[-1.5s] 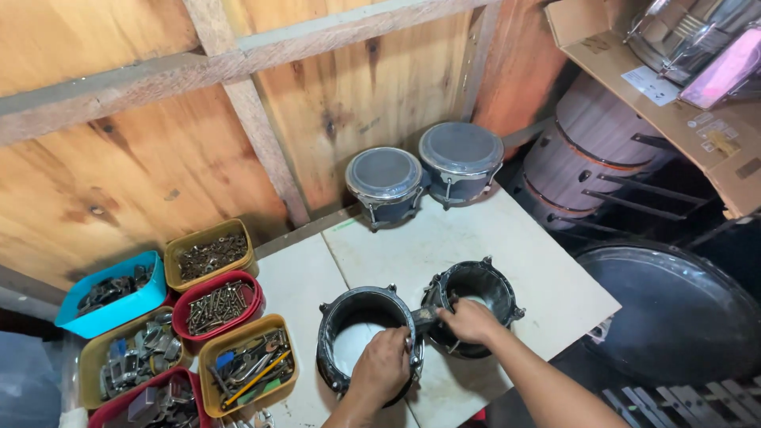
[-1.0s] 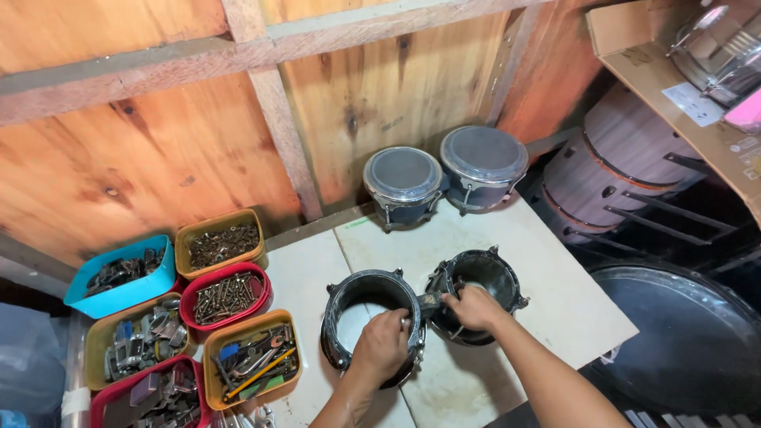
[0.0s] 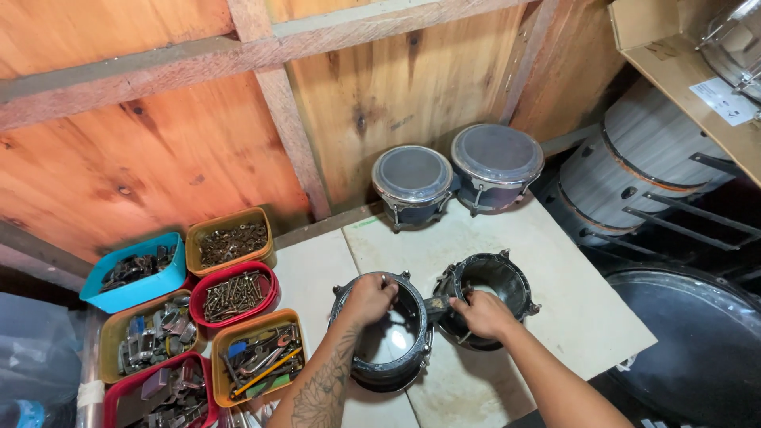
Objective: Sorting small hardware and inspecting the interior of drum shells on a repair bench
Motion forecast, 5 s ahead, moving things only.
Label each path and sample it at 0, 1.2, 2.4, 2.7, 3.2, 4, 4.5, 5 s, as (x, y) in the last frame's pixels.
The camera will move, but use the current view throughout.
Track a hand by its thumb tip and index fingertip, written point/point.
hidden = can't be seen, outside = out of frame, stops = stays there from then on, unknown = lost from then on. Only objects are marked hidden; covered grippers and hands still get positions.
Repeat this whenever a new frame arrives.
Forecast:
small metal wrench: (388, 287) (425, 332) (393, 290) (427, 333) (389, 308) (399, 299) (381, 302) (396, 283)
left hand: (397, 289)/(399, 293) (433, 334)/(425, 336) (400, 288)/(402, 293) (436, 338)/(428, 326) (398, 307)/(399, 304) (406, 300)/(405, 303) (389, 303)/(394, 304) (401, 287)/(405, 297)

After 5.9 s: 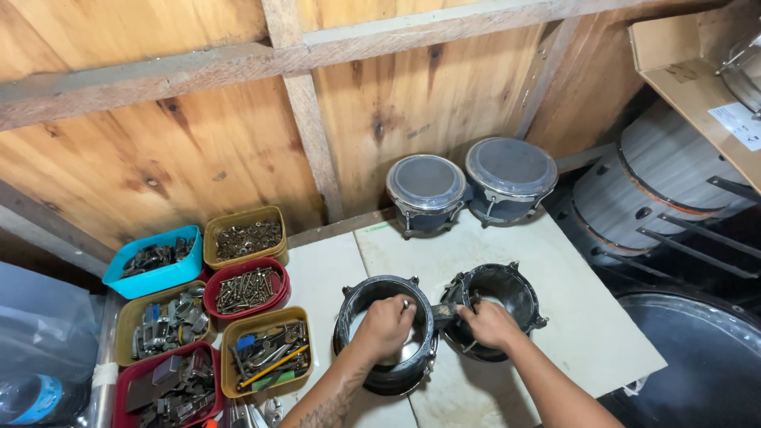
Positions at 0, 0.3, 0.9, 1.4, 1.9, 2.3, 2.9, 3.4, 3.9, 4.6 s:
small metal wrench: (407, 304) (399, 291) (395, 293) (407, 285) (426, 351) (402, 317) (397, 290) stops
left hand: (413, 306)/(412, 305) (409, 297)/(412, 305) (400, 290)/(402, 296) (415, 290)/(413, 297) (433, 361)/(429, 341) (411, 317)/(408, 309) (401, 282)/(403, 290) (403, 288)/(404, 298) (404, 297)/(407, 300) (392, 284)/(396, 299)

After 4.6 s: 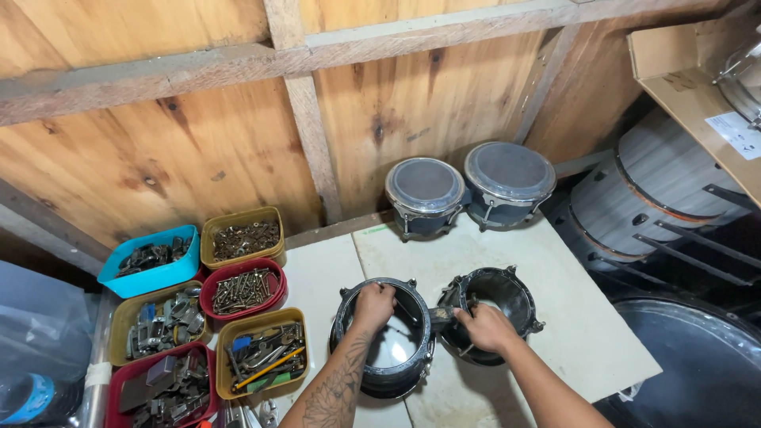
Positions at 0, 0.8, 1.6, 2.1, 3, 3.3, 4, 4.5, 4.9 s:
small metal wrench: (391, 297) (389, 291) (414, 308) (411, 346) (392, 305) (395, 307) (427, 341) (402, 319) (406, 304)
left hand: (389, 286)/(393, 302) (392, 284)/(393, 301) (418, 308)/(412, 324) (421, 349)/(417, 331) (387, 287)/(390, 294) (385, 287)/(388, 296) (432, 347)/(425, 344) (401, 322)/(407, 314) (419, 302)/(414, 302)

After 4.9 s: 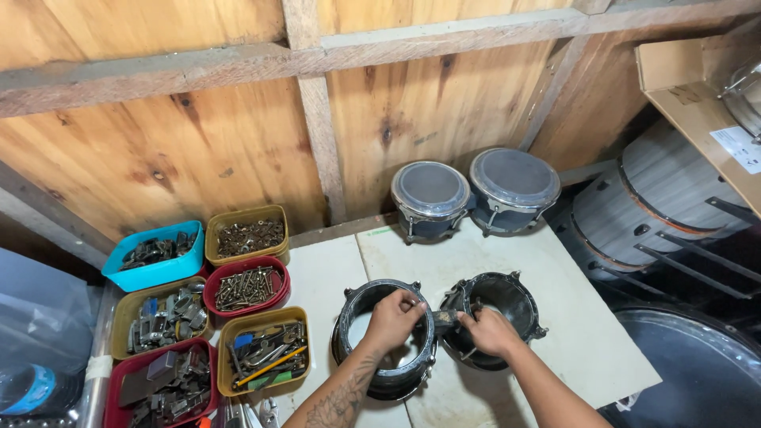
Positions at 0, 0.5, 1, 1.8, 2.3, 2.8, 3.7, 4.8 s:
small metal wrench: (411, 306) (400, 291) (415, 303) (401, 311) (396, 288) (414, 292) (398, 304) (422, 353)
left hand: (425, 304)/(419, 304) (408, 288)/(409, 299) (423, 304)/(422, 309) (407, 310)/(410, 309) (401, 288)/(406, 299) (418, 296)/(420, 307) (405, 304)/(410, 306) (421, 358)/(423, 344)

